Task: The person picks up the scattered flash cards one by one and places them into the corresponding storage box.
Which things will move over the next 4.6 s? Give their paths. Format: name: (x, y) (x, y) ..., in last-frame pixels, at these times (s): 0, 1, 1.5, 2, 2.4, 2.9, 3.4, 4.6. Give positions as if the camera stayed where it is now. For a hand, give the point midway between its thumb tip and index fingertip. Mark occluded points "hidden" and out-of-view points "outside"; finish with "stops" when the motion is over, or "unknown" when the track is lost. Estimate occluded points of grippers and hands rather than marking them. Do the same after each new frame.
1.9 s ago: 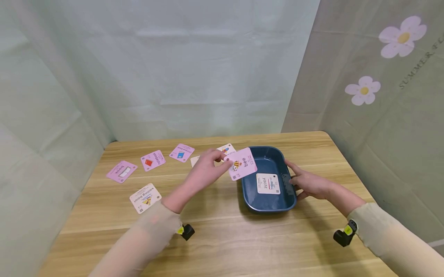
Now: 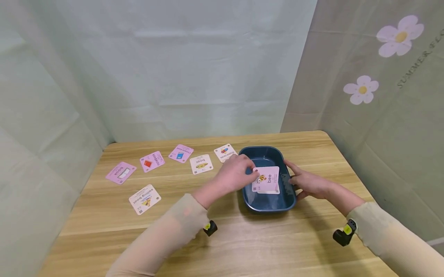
pink bee flash card: (266, 178) (268, 191) (269, 193) (268, 195) (267, 196) stops
left hand: (249, 175) (256, 184) (256, 187) (255, 187) (255, 184) (258, 175) (260, 166) (208, 153)

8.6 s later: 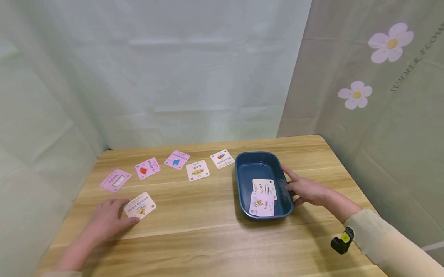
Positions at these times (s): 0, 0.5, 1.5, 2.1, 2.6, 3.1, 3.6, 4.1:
left hand: (125, 210) (125, 210) (123, 211) (119, 207) (117, 208) (118, 205) (121, 202) (123, 200)

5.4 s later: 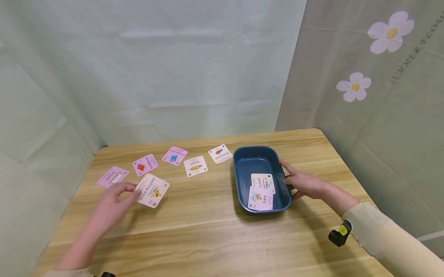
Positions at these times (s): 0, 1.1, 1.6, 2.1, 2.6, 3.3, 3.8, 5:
cream flash card with yellow vehicle picture: (151, 191) (171, 182) (180, 178) (191, 176) (201, 173) (216, 167) (225, 165) (250, 154)
left hand: (131, 192) (150, 183) (160, 180) (169, 178) (180, 174) (195, 169) (204, 165) (230, 153)

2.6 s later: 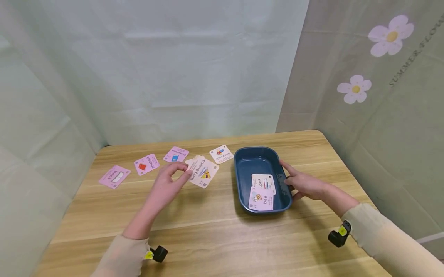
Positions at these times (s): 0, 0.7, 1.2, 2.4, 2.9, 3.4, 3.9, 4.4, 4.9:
cream flash card with yellow vehicle picture: (203, 172) (217, 166) (226, 164) (251, 154) (255, 155) (258, 160) (259, 160) (260, 161) (260, 165)
left hand: (182, 173) (196, 168) (206, 165) (232, 153) (238, 152) (243, 155) (245, 155) stops

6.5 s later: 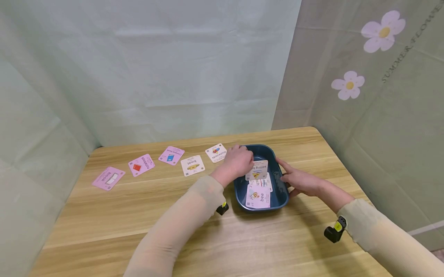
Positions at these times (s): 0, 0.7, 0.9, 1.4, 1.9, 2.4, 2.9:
left hand: (245, 163) (244, 160) (245, 158) (250, 151) (249, 145) (243, 136) (229, 135)

